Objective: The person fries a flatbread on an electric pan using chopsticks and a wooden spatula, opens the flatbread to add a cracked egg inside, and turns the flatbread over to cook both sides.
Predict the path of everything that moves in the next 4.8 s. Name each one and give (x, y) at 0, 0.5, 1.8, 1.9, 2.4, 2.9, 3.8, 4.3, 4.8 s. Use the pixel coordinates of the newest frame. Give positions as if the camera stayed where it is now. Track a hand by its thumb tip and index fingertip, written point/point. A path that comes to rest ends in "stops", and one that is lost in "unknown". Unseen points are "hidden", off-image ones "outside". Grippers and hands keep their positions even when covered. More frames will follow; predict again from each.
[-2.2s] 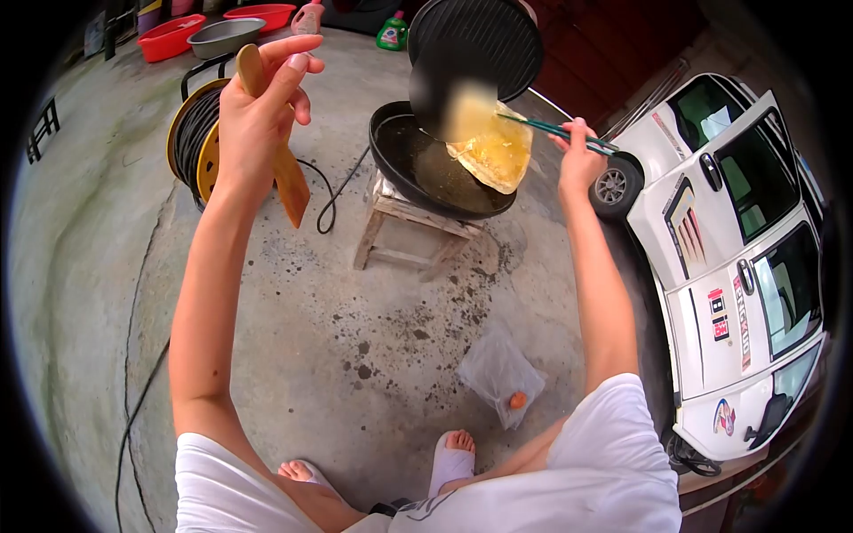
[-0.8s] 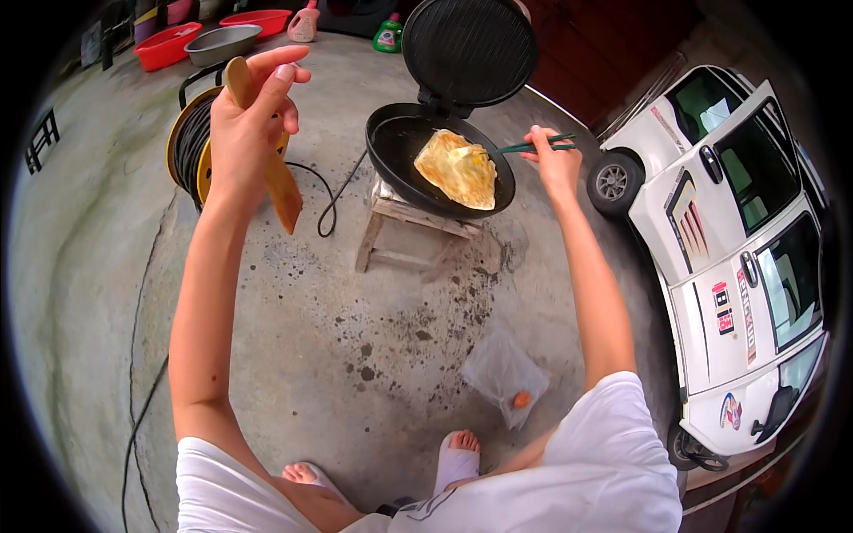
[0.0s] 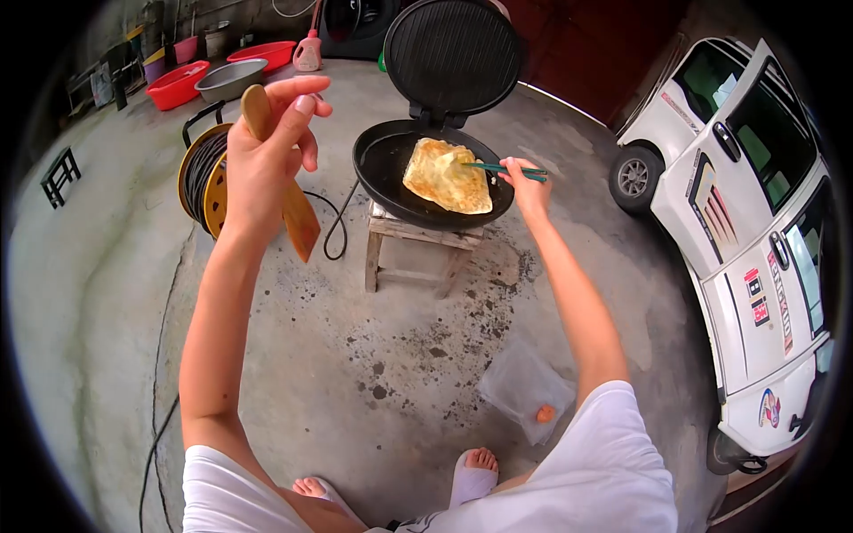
golden flatbread: (446, 176) (493, 181) (467, 177) (465, 177) (459, 177) (472, 182) (459, 175) (458, 174) (469, 177)
wooden spatula: (284, 180) (352, 178) (318, 182) (320, 183) (326, 183) (324, 182) (336, 185) stops
pair of teal chopsticks: (504, 169) (505, 175) (491, 173) (488, 170) (487, 165) (506, 173) (476, 167) (513, 177) (518, 186)
left hand: (310, 96)/(325, 85) (386, 91)/(397, 82) (350, 97)/(366, 89) (353, 99)/(369, 90) (360, 103)/(374, 93) (361, 102)/(376, 93) (379, 107)/(394, 101) unknown
right hand: (511, 157)/(505, 161) (499, 167)/(498, 166) (493, 164)/(489, 169) (491, 160)/(486, 166) (499, 152)/(486, 158) (505, 161)/(503, 169) (464, 167)/(466, 163) (525, 167)/(516, 172) (513, 180)/(510, 180)

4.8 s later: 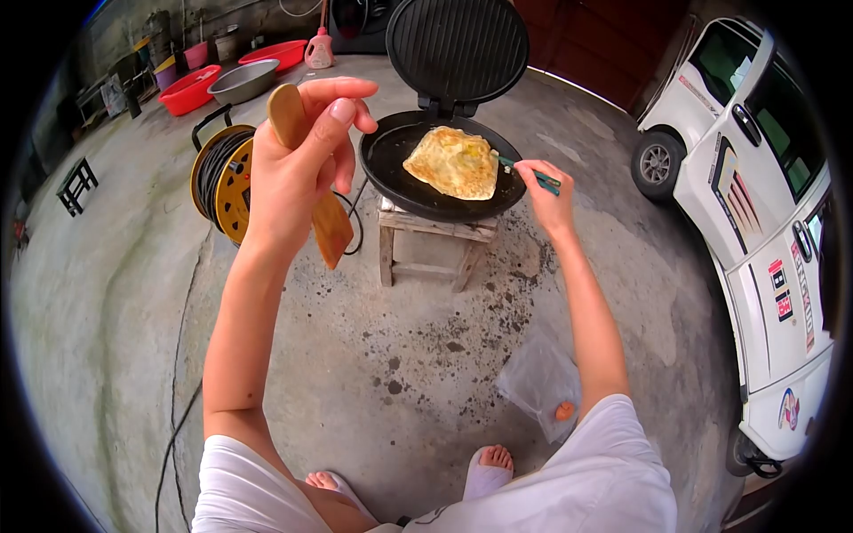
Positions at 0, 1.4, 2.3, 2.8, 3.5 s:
pair of teal chopsticks: (528, 173) (558, 163) (559, 179) (536, 172) (509, 176)
right hand: (521, 167)/(520, 168) (572, 149)/(562, 155) (574, 164)/(564, 169) (564, 158)/(551, 163) (536, 157)/(520, 167)

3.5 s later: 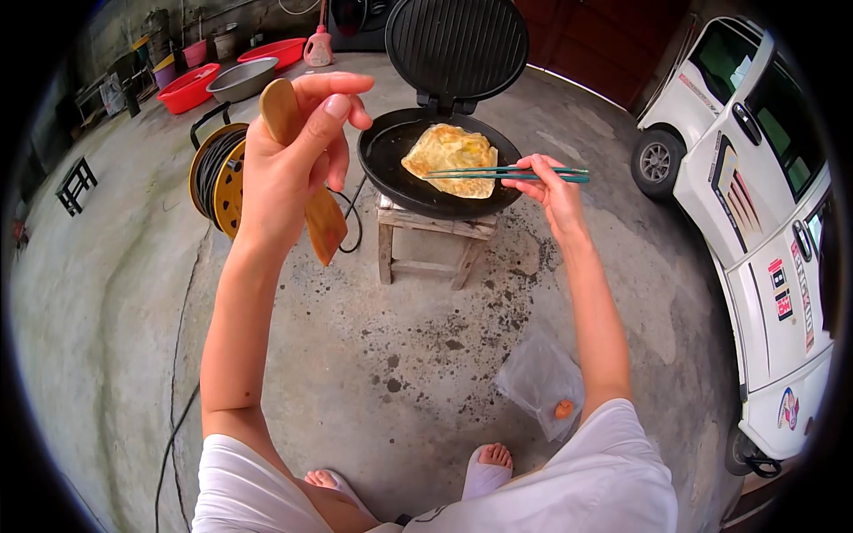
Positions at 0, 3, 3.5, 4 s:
golden flatbread: (452, 161) (452, 161) (452, 161) (340, 160)
wooden spatula: (304, 177) (304, 176) (303, 175) (211, 178)
pair of teal chopsticks: (508, 173) (514, 177) (515, 176) (417, 191)
left hand: (342, 92)/(365, 87) (342, 92)/(365, 83) (341, 91)/(366, 84) (213, 93)/(248, 71)
right hand: (536, 154)/(519, 165) (529, 159)/(518, 169) (531, 158)/(518, 169) (400, 184)/(406, 182)

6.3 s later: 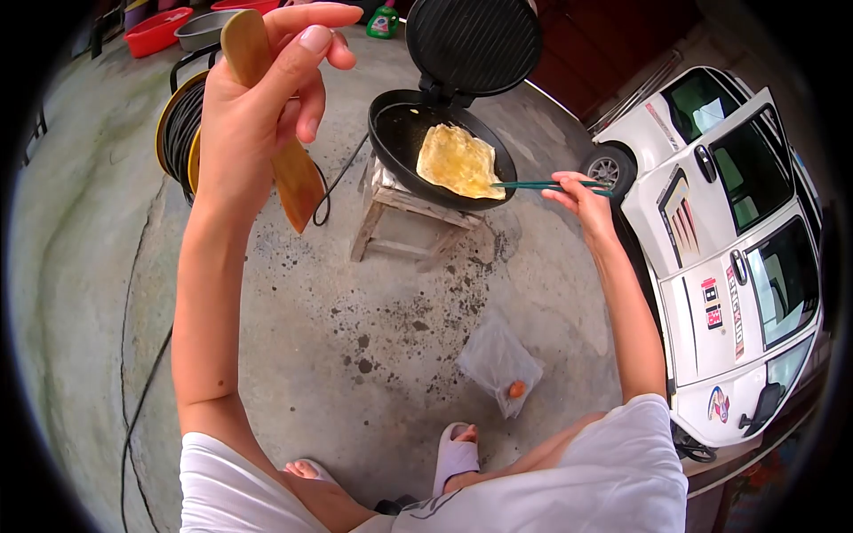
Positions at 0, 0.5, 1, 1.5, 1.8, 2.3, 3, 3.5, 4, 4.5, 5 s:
wooden spatula: (276, 128) (282, 125) (287, 127) (284, 127) (286, 126) (324, 124) (485, 158) (478, 159) (463, 157) (468, 154) (476, 155)
pair of teal chopsticks: (549, 187) (541, 175) (538, 169) (481, 127) (522, 149) (535, 161) (537, 169) (541, 170) (533, 173) (561, 170) (566, 183)
left hand: (314, 26)/(345, 15) (325, 21)/(352, 13) (333, 30)/(359, 22) (333, 30)/(361, 21) (332, 29)/(360, 23) (393, 21)/(417, 17) (540, 94)/(542, 89) (530, 97)/(533, 91) (518, 88)/(520, 81) (522, 85)/(526, 80) (529, 88)/(530, 81)
right hand: (562, 178)/(552, 176) (552, 155)/(544, 164) (545, 152)/(538, 160) (486, 115)/(480, 121) (526, 135)/(520, 142) (542, 150)/(534, 154) (550, 159)/(538, 160) (550, 165)/(540, 164) (546, 164)/(533, 166) (581, 162)/(566, 159) (578, 171)/(569, 173)

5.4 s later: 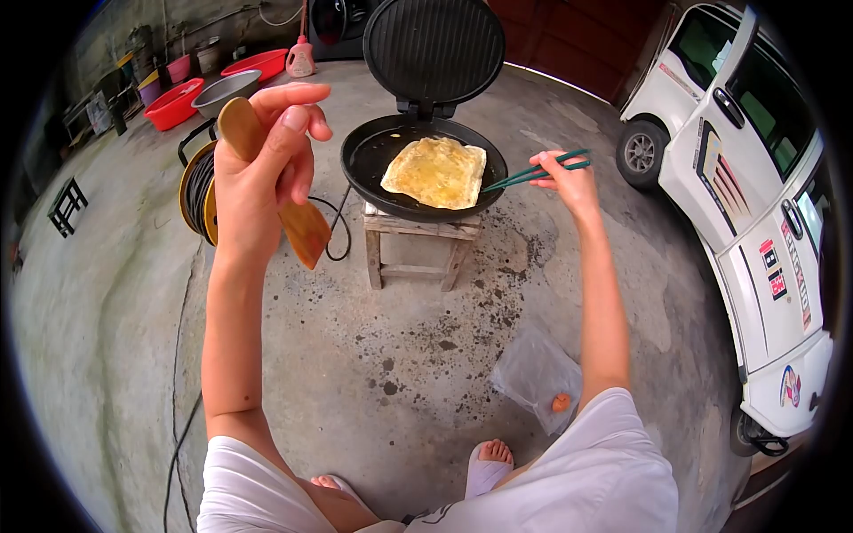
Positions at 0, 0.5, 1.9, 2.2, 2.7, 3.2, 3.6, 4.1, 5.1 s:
wooden spatula: (276, 187) hidden (206, 186) (164, 204) (185, 198) (193, 191) (178, 195) (235, 187) (248, 188)
pair of teal chopsticks: (537, 172) (532, 172) (421, 112) (421, 117) (440, 122) (449, 119) (435, 120) (490, 156) (524, 166)
right hand: (542, 153)/(536, 159) (531, 157)/(528, 162) (421, 94)/(418, 101) (423, 99)/(420, 105) (449, 105)/(441, 111) (457, 103)/(449, 109) (442, 104)/(437, 110) (512, 147)/(503, 148) (544, 149)/(535, 154)

